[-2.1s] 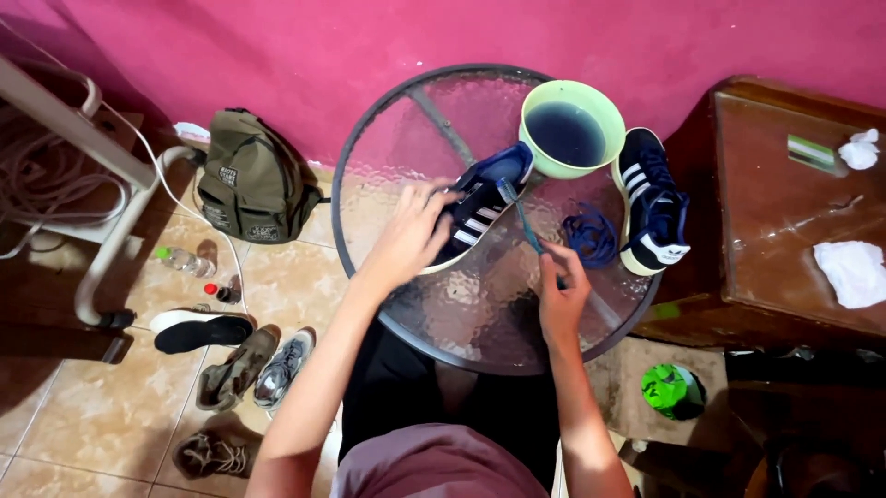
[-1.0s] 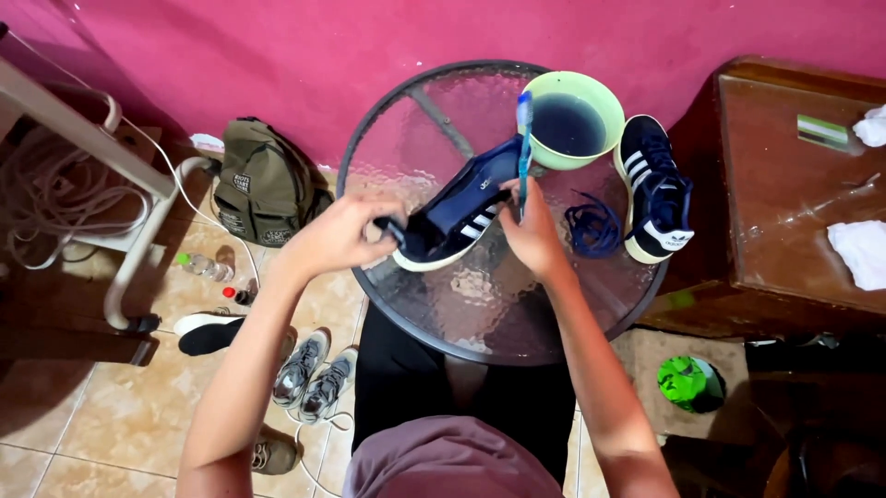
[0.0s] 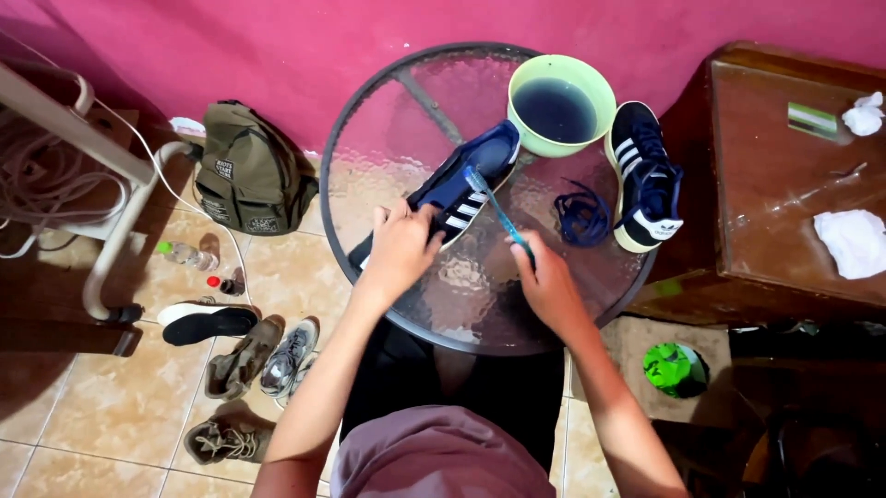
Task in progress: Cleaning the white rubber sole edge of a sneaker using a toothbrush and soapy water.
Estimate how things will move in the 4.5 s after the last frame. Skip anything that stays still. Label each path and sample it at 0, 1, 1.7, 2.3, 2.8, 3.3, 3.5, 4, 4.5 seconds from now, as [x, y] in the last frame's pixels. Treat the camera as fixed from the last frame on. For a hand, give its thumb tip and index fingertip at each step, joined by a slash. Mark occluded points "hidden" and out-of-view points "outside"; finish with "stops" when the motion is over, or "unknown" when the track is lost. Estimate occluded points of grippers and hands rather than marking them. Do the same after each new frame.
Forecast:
blue toothbrush: [501, 217] [470, 239] [485, 239] [493, 217] [497, 212] [508, 200] [528, 186] [517, 167] [510, 186]
left hand: [442, 236]/[434, 215] [426, 234]/[431, 207] [416, 218]/[422, 192] [410, 211]/[418, 185] [408, 211]/[415, 189] stops
right hand: [510, 247]/[508, 245] [477, 259]/[469, 239] [497, 251]/[491, 230] [501, 239]/[495, 215] [502, 233]/[498, 211] [507, 219]/[506, 194] [530, 207]/[530, 184] [518, 180]/[516, 158] [515, 204]/[512, 181]

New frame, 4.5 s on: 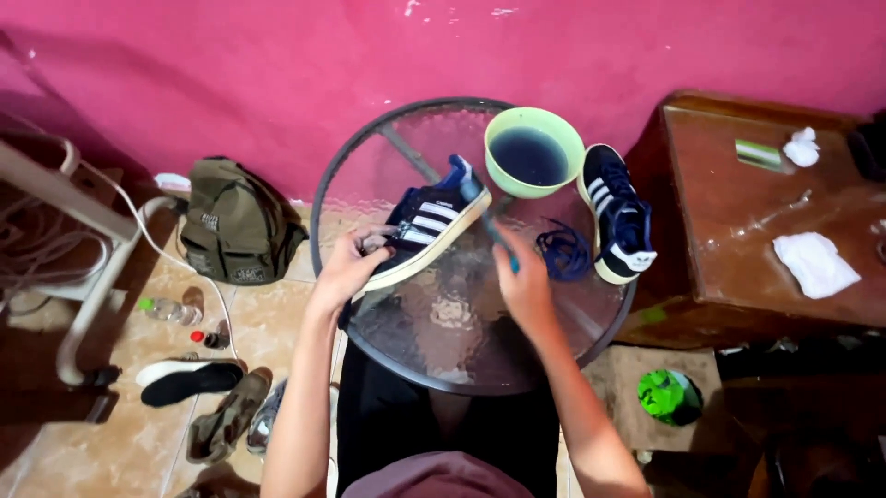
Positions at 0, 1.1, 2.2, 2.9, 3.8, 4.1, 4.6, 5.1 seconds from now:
unlaced navy sneaker with white stripes: [424, 228] [422, 227] [427, 229] [443, 247] [442, 251] [438, 255] [437, 262] [443, 261]
blue toothbrush: [491, 228] [433, 288] [457, 273] [527, 261] [560, 156] [565, 168] [550, 190] [556, 187]
left hand: [393, 254]/[395, 233] [391, 259]/[390, 218] [388, 265]/[389, 225] [421, 300]/[415, 265] [385, 332]/[407, 283] [386, 289]/[394, 277] [442, 249]/[461, 212] [474, 272]/[468, 258]
right hand: [497, 245]/[493, 223] [452, 319]/[440, 294] [466, 293]/[456, 269] [536, 267]/[525, 251] [568, 163]/[568, 155] [579, 185]/[577, 177] [562, 208]/[560, 198] [568, 204]/[566, 197]

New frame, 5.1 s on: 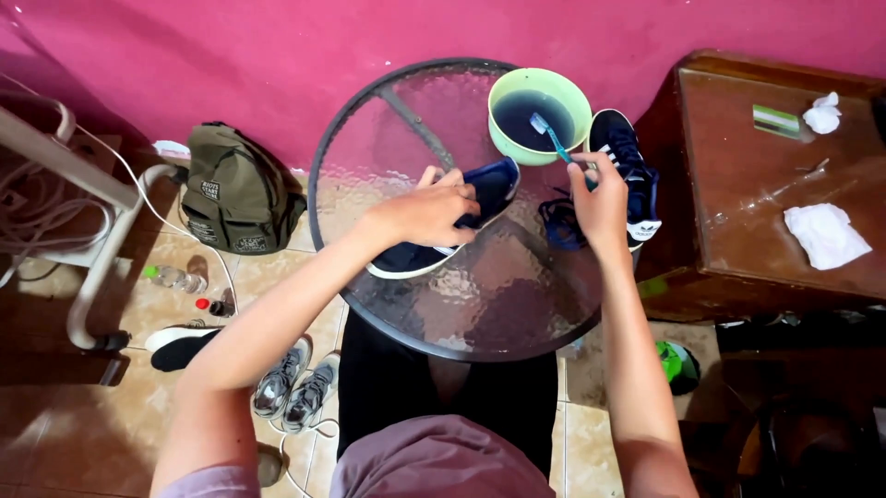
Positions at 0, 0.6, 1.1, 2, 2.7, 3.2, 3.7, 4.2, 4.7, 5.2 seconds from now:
unlaced navy sneaker with white stripes: [443, 225] [447, 212] [435, 220] [392, 230] [380, 222] [384, 225] [384, 228] [386, 229] [380, 228] [378, 229]
blue toothbrush: [561, 149] [562, 153] [561, 158] [561, 159] [455, 253] [437, 242] [434, 239] [414, 259] [405, 255] [406, 258]
left hand: [474, 237]/[468, 223] [411, 230]/[427, 180] [411, 228]/[388, 214] [415, 240]/[389, 254] [407, 223]/[416, 218] [381, 182]/[399, 195] [390, 225]/[391, 214] [372, 198]/[398, 205] [348, 192]/[390, 202] [355, 183]/[402, 199]
right hand: [572, 167]/[570, 160] [579, 172]/[575, 163] [574, 177]/[572, 168] [575, 175]/[572, 166] [467, 284]/[464, 258] [450, 273]/[442, 249] [447, 273]/[440, 250] [417, 278]/[411, 259] [416, 282]/[406, 260] [422, 288]/[412, 266]

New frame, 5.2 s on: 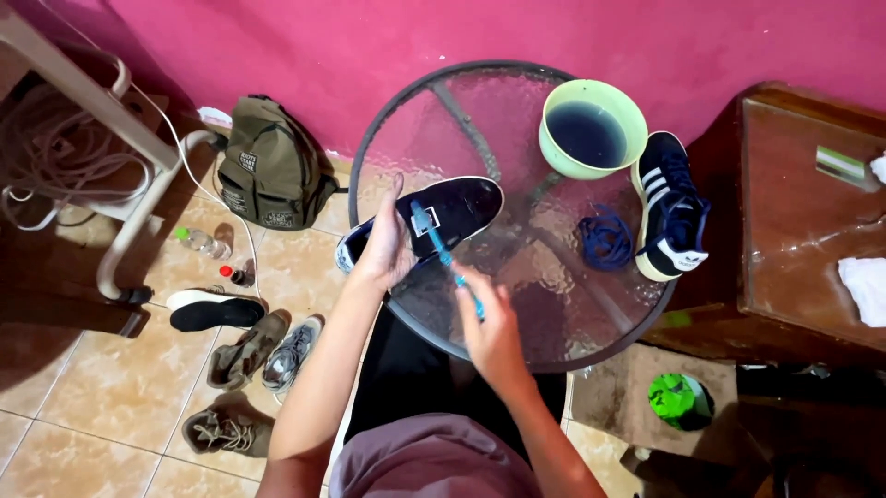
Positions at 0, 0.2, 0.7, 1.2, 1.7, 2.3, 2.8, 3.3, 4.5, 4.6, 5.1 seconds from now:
blue toothbrush: [446, 257] [485, 249] [471, 251] [502, 240] [513, 239] [523, 233] [522, 223] [513, 233] [469, 250] [466, 256] [450, 258]
left hand: [406, 176]/[447, 197] [418, 182]/[444, 197] [415, 183]/[436, 197] [426, 185]/[442, 197] [433, 186]/[442, 195] [431, 198]/[440, 201] [442, 232]/[437, 220] [432, 208]/[440, 214] [406, 181]/[442, 195] [401, 179]/[443, 193] [389, 174]/[444, 190]
right hand: [458, 290]/[451, 266] [491, 278]/[488, 255] [482, 281]/[477, 260] [507, 261]/[507, 237] [522, 265]/[517, 246] [531, 251]/[525, 230] [528, 244]/[527, 225] [522, 256]/[517, 235] [484, 276]/[478, 251] [475, 282]/[469, 256] [463, 287]/[457, 261]

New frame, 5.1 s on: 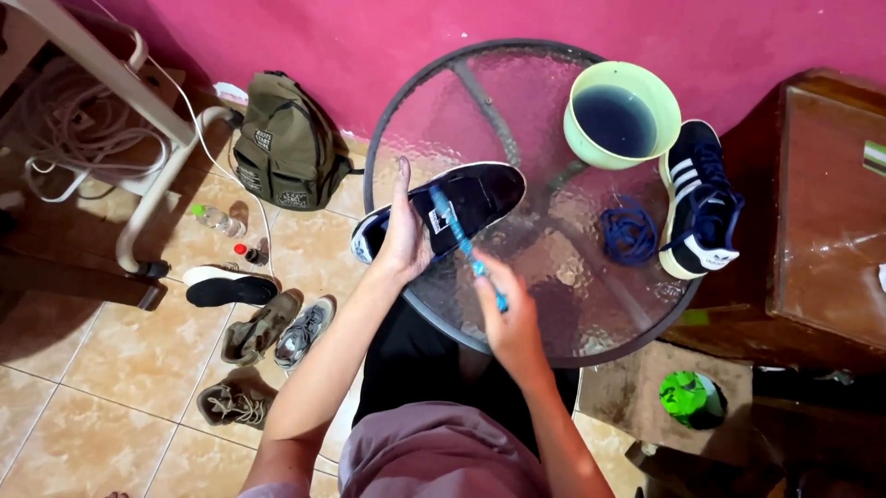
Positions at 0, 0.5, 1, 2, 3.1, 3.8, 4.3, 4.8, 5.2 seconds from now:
unlaced navy sneaker with white stripes: [439, 213] [442, 202] [457, 191] [466, 199] [468, 204] [471, 207] [468, 203] [462, 194] [445, 193]
blue toothbrush: [468, 249] [487, 236] [508, 235] [506, 229] [503, 239] [557, 219] [558, 228] [549, 234] [589, 230]
left hand: [408, 160]/[463, 177] [412, 138]/[458, 170] [445, 137]/[474, 162] [451, 161]/[479, 178] [472, 173]/[481, 180] [474, 182]/[481, 190] [465, 183]/[477, 190] [464, 158]/[469, 165] [443, 75]/[594, 104]
right hand: [480, 280]/[475, 252] [497, 259]/[489, 232] [515, 259]/[512, 234] [518, 253]/[515, 227] [516, 265]/[512, 241] [558, 239]/[564, 219] [560, 246]/[559, 226] [564, 258]/[561, 239] [597, 259]/[594, 240]

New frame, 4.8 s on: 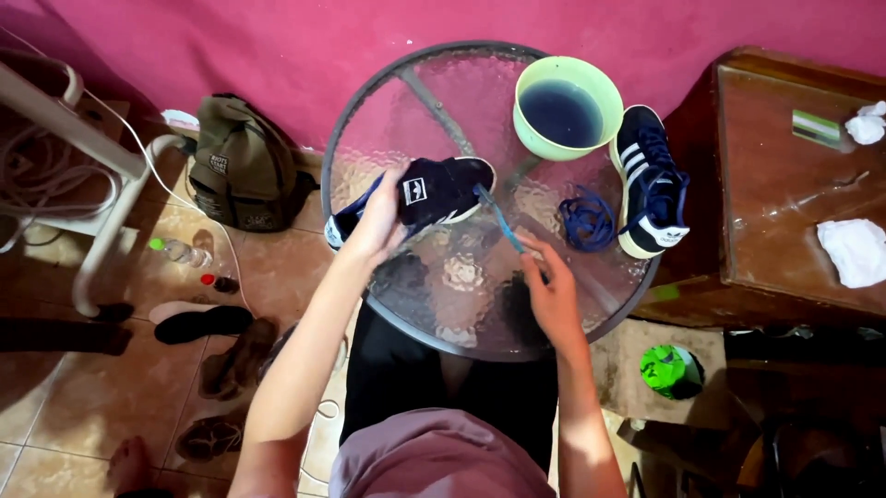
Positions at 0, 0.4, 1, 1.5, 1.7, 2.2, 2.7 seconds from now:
unlaced navy sneaker with white stripes: [411, 202] [377, 208] [377, 208] [414, 204] stops
blue toothbrush: [508, 231] [546, 222] [543, 218] [532, 224] stops
left hand: [413, 165]/[421, 171] [373, 86]/[526, 102] [471, 163]/[504, 145] [369, 215]/[364, 209] [380, 240]/[358, 201] [375, 240]/[368, 201] [377, 228]/[374, 193]
right hand: [525, 253]/[520, 234] [556, 250]/[552, 231] [551, 245]/[554, 225] [545, 250]/[543, 231] stops

